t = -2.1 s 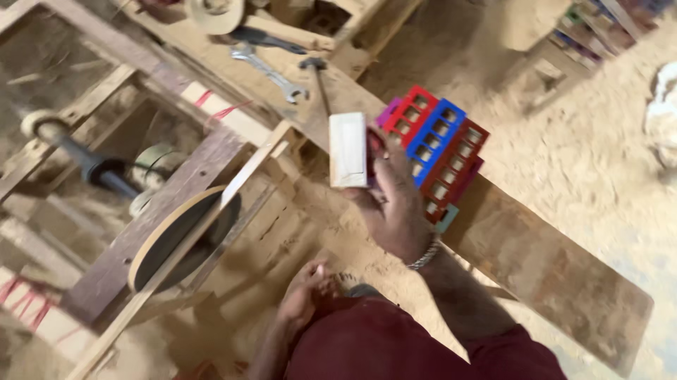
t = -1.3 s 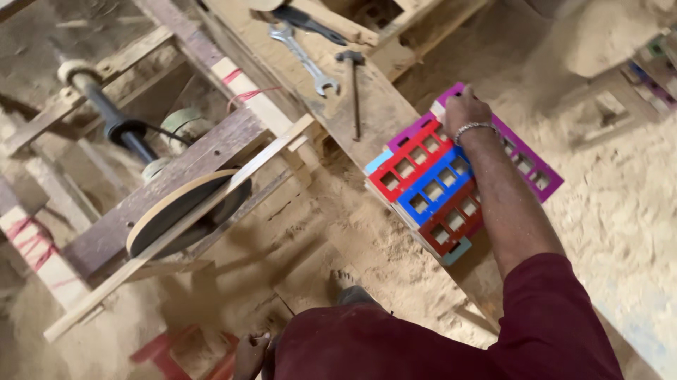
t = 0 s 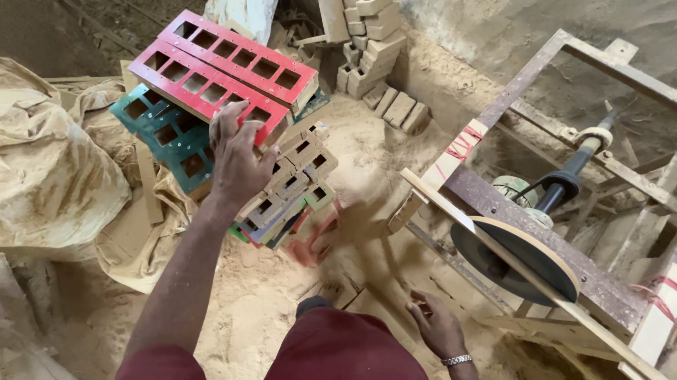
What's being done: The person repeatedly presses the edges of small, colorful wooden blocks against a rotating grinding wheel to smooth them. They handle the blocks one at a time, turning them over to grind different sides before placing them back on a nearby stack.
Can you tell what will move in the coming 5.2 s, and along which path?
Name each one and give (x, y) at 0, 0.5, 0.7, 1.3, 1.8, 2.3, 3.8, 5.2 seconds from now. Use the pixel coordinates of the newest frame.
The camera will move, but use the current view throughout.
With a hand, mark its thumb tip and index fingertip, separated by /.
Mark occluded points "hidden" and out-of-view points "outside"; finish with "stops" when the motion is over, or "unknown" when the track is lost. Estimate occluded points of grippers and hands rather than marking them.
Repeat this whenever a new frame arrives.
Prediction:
red wooden block with square holes: (209, 93) (372, 242) (421, 270) (452, 262) (429, 209) (449, 225) (560, 359) (491, 258)
left hand: (278, 148)/(262, 131) (421, 333)/(413, 320) (420, 372)/(428, 357) (401, 239)/(401, 235) (387, 197)/(386, 202) (406, 215)/(407, 218) (479, 321)/(483, 313) (442, 251)/(441, 255)
right hand: (410, 305)/(415, 292) (426, 347)/(418, 291) (438, 346)/(435, 313) (500, 331)/(481, 322) (477, 258)/(455, 260) (501, 279)/(475, 279) outside (548, 314)/(522, 311)

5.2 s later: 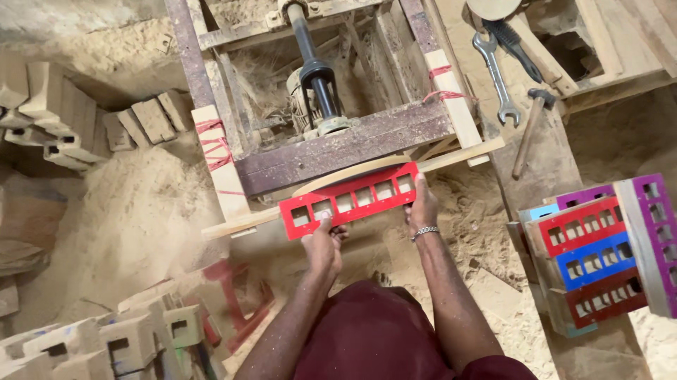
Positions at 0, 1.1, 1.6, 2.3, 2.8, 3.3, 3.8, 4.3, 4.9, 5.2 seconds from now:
red wooden block with square holes: (351, 199) (433, 261) (378, 277) (361, 254) (399, 243) (427, 229) (424, 265) (360, 253) (379, 250) (403, 238)
left hand: (325, 216)/(329, 217) (381, 283)/(354, 266) (362, 250)/(372, 241) (341, 225)/(349, 230) (382, 216)/(385, 221) (410, 200)/(413, 206) (411, 290)/(404, 258) (337, 224)/(347, 227) (360, 220)/(366, 226) (382, 205)/(385, 214)
right hand: (422, 174)/(409, 190) (447, 272)/(467, 248) (385, 240)/(371, 238) (361, 211)/(353, 220) (404, 203)/(393, 206) (432, 186)/(420, 196) (437, 277)/(423, 253) (357, 209)/(350, 222) (381, 206)/(371, 217) (405, 193)/(393, 204)

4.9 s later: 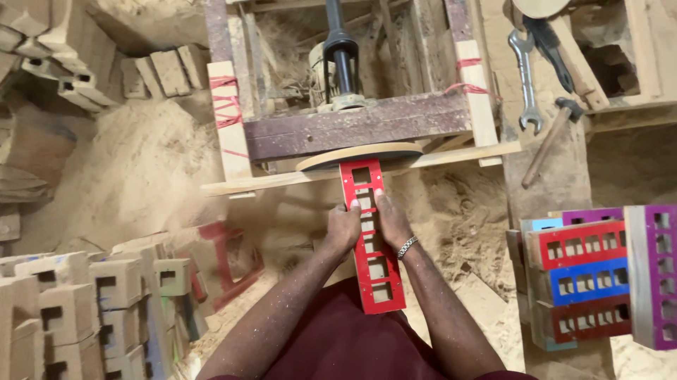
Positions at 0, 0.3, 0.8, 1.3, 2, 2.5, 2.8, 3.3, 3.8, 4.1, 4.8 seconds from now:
red wooden block with square holes: (372, 235) (398, 227) (423, 216) (462, 245) (397, 281) (322, 247) (304, 213) (272, 193) (306, 190) (331, 186) (399, 168)
left hand: (357, 203)/(363, 210) (382, 191)/(384, 201) (408, 186)/(406, 195) (455, 265)/(448, 236) (387, 313)/(382, 275) (283, 255)/(288, 239) (270, 226)/(272, 215) (251, 203)/(250, 193) (284, 204)/(282, 196) (312, 199)/(309, 193) (380, 178)/(378, 178)
right hand: (380, 192)/(369, 201) (407, 182)/(394, 192) (433, 174)/(420, 188) (485, 252)/(474, 227) (413, 293)/(408, 265) (393, 273)/(414, 238) (381, 206)/(365, 216) (341, 177)/(329, 192) (377, 175)/(366, 177) (405, 169)/(396, 169) (475, 154)/(460, 156)

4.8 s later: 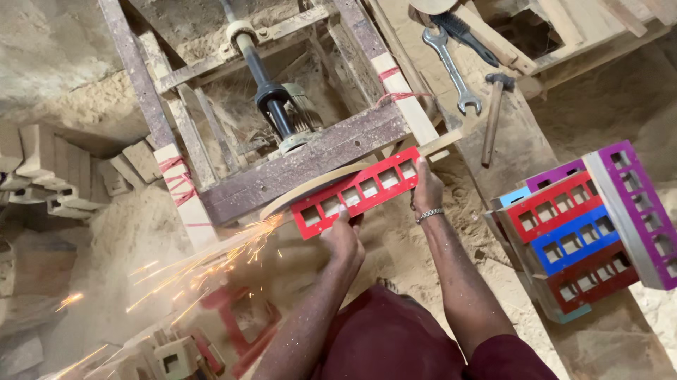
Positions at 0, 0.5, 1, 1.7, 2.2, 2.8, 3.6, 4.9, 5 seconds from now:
red wooden block with square holes: (358, 192) (389, 175) (389, 267) (272, 237) (291, 229) (362, 198) (386, 227) (327, 266) (332, 263)
left hand: (341, 208)/(341, 208) (375, 187)/(366, 188) (352, 296)/(339, 274) (256, 253)/(261, 250) (275, 248)/(277, 244) (345, 214)/(346, 215) (358, 252)/(364, 247) (304, 243)/(313, 241) (311, 242)/(320, 240)
right hand: (423, 160)/(414, 163) (454, 142)/(440, 157) (482, 263)/(441, 234) (329, 210)/(327, 227) (351, 196)/(349, 195) (427, 167)/(419, 170) (453, 230)/(450, 211) (321, 226)/(322, 237) (327, 223)/(327, 235)

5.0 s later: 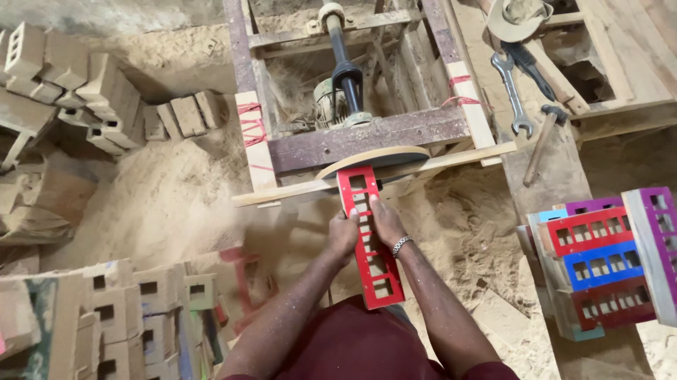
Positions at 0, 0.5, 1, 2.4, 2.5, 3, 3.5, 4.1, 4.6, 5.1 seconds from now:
red wooden block with square holes: (370, 236) (405, 233) (436, 222) (386, 239) (391, 238) (415, 233) (438, 223) (419, 261) (360, 247) (323, 188)
left hand: (356, 211)/(363, 213) (391, 207)/(394, 211) (425, 200)/(424, 202) (371, 213)/(373, 216) (376, 212)/(378, 215) (402, 206)/(401, 213) (429, 198)/(429, 201) (383, 270)/(389, 259) (318, 269)/(332, 258) (297, 192)/(308, 197)
right hand: (375, 196)/(368, 211) (411, 193)/(402, 205) (447, 188)/(435, 202) (392, 202)/(380, 209) (397, 201)/(385, 209) (421, 197)/(410, 206) (449, 187)/(435, 204) (397, 271)/(400, 249) (432, 247)/(413, 237) (386, 173)/(373, 180)

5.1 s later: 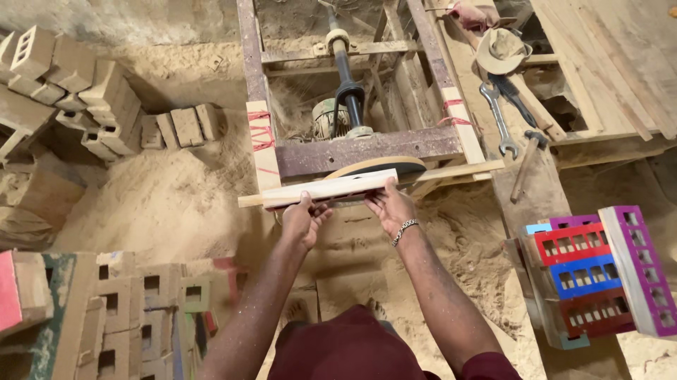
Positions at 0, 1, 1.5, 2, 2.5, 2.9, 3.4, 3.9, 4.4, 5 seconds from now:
red wooden block with square holes: (329, 190) (403, 159) (449, 164) outside (612, 259) (611, 253) hidden hidden hidden (625, 233)
red wooden block with square holes: (21, 290) (21, 290) (21, 290) (21, 290) (21, 290) (21, 290) (21, 290) outside (12, 260) (314, 250)
left hand: (304, 192)/(314, 198) (369, 181)/(378, 194) (420, 170)/(426, 179) (429, 275)/(432, 284) (350, 322)/(350, 320) (361, 319)/(359, 317) (357, 298)/(355, 294) (120, 248)/(56, 264) (181, 274)/(137, 291) (384, 314)/(370, 300)
right hand: (390, 178)/(377, 185) (452, 169)/(436, 179) (492, 161)/(474, 169) (527, 225)/(543, 204) (533, 216)/(538, 210) (544, 215)/(550, 214) (422, 256)/(425, 241) (382, 267)/(391, 261) (385, 260)/(384, 249) (389, 271)/(370, 256)

